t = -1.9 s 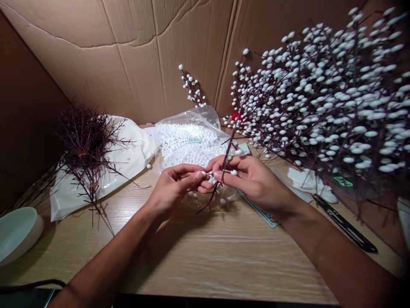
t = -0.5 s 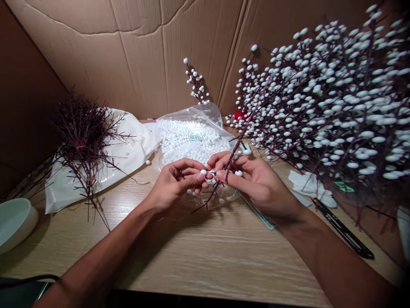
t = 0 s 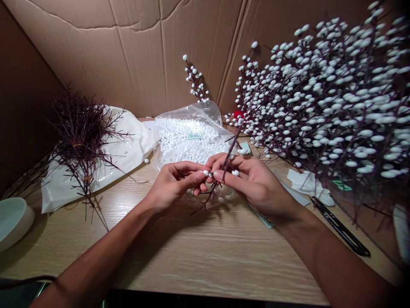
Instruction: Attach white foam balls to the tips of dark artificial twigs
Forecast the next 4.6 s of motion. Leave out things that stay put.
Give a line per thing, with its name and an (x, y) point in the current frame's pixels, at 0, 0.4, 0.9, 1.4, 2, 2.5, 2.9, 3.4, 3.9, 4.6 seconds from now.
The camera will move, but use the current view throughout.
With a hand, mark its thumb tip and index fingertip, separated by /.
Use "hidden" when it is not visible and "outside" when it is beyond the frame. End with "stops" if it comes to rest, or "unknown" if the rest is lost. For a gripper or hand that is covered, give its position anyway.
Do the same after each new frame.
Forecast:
dark twig with a few white foam balls: (224, 169) (223, 169) (222, 170) (220, 170) (220, 170) (218, 170) (218, 170) (217, 170) stops
right hand: (212, 174)/(213, 176) (210, 173)/(214, 176) (207, 176)/(213, 178) (206, 176)/(213, 179) (207, 177)/(212, 180) (205, 177)/(211, 180) (204, 179)/(210, 180) (205, 179)/(208, 178) (208, 177)/(208, 179) (206, 174)/(208, 175)

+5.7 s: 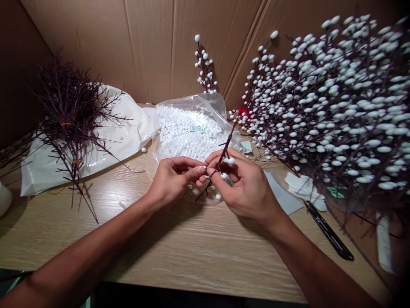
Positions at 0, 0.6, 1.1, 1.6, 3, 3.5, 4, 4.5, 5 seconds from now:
right hand: (210, 171)/(209, 172) (210, 173)/(209, 171) (210, 174)/(207, 175) (211, 175)/(209, 178) (211, 174)/(207, 175) (208, 173)/(210, 163) (211, 173)/(212, 172) (213, 175)/(209, 175) (211, 173)/(208, 172)

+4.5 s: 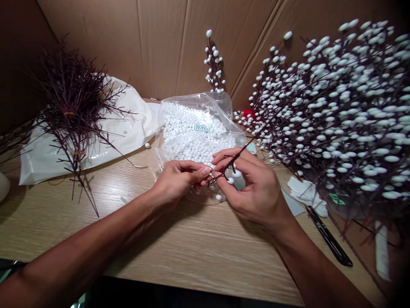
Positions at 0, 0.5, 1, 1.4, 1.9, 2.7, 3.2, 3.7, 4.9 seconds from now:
dark twig with a few white foam balls: (227, 165) (227, 166) (223, 154) (223, 151) (224, 154) (226, 156) (224, 157) (223, 159) (220, 158)
white foam ball: (211, 169) (210, 167) (207, 159) (208, 159) (207, 161) (205, 159) (206, 161) (205, 162) (206, 159)
left hand: (219, 168)/(215, 173) (217, 166)/(214, 171) (215, 160)/(211, 159) (217, 161)/(213, 158) (217, 161)/(213, 159) (215, 160)/(209, 159) (216, 162)/(210, 160) (214, 162)/(210, 160) (212, 159)/(211, 158)
right hand: (219, 174)/(216, 174) (217, 172)/(215, 172) (214, 169)/(220, 163) (215, 165)/(219, 160) (215, 166)/(220, 162) (213, 166)/(217, 165) (214, 170)/(214, 169) (214, 170)/(214, 172) (214, 166)/(215, 172)

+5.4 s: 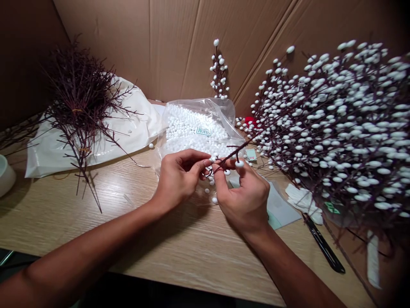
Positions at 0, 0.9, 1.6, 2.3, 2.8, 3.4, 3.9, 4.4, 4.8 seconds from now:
dark twig with a few white foam balls: (226, 158) (231, 164) (229, 162) (227, 160) (228, 161) (228, 161) (235, 171) (261, 183) (268, 193)
left hand: (213, 161)/(213, 158) (220, 164)/(216, 158) (217, 161)/(216, 160) (211, 162)/(212, 165) (217, 163)/(216, 161) (215, 163)/(215, 163) (205, 147)/(209, 158) (201, 150)/(204, 162) (204, 151)/(206, 165)

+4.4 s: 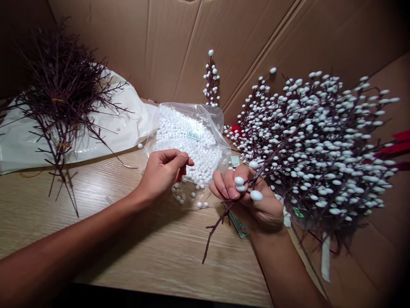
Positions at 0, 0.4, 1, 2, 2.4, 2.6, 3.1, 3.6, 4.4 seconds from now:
dark twig with a few white foam balls: (243, 190) (249, 200) (223, 183) (221, 176) (229, 176) (230, 175) (226, 175) (224, 175) (222, 176)
white foam ball: hidden hidden hidden (194, 162) (199, 173) (198, 174) (187, 173) hidden hidden
left hand: (191, 154)/(193, 166) (193, 156)/(195, 170) (197, 159)/(196, 173) (200, 164)/(200, 164) (201, 176)/(202, 174) (201, 177)/(200, 174) (189, 179)/(191, 173) (187, 170)/(193, 141) (183, 188)/(191, 185)
right hand: (242, 194)/(239, 186) (245, 211)/(242, 212) (219, 189)/(215, 185) (218, 173)/(216, 172) (229, 169)/(226, 167) (232, 167)/(229, 167) (228, 169)/(224, 167) (226, 169)/(222, 166) (224, 170)/(221, 167)

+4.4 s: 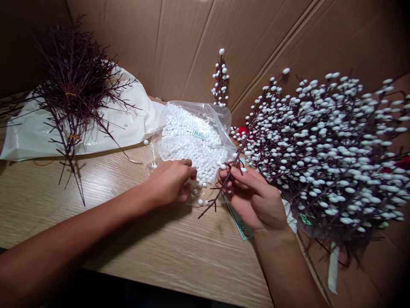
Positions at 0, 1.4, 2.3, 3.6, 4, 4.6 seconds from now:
dark twig with a few white foam balls: (228, 175) (221, 170) (220, 176) (218, 178) (217, 176) (215, 173)
left hand: (187, 186)/(195, 183) (210, 169)/(209, 167) (212, 175)/(212, 171) (221, 179)/(214, 172) (214, 175)/(213, 171) (222, 177)/(210, 172)
right hand: (230, 169)/(227, 166) (213, 172)/(212, 167) (215, 174)/(208, 166) (215, 174)/(213, 173) unknown

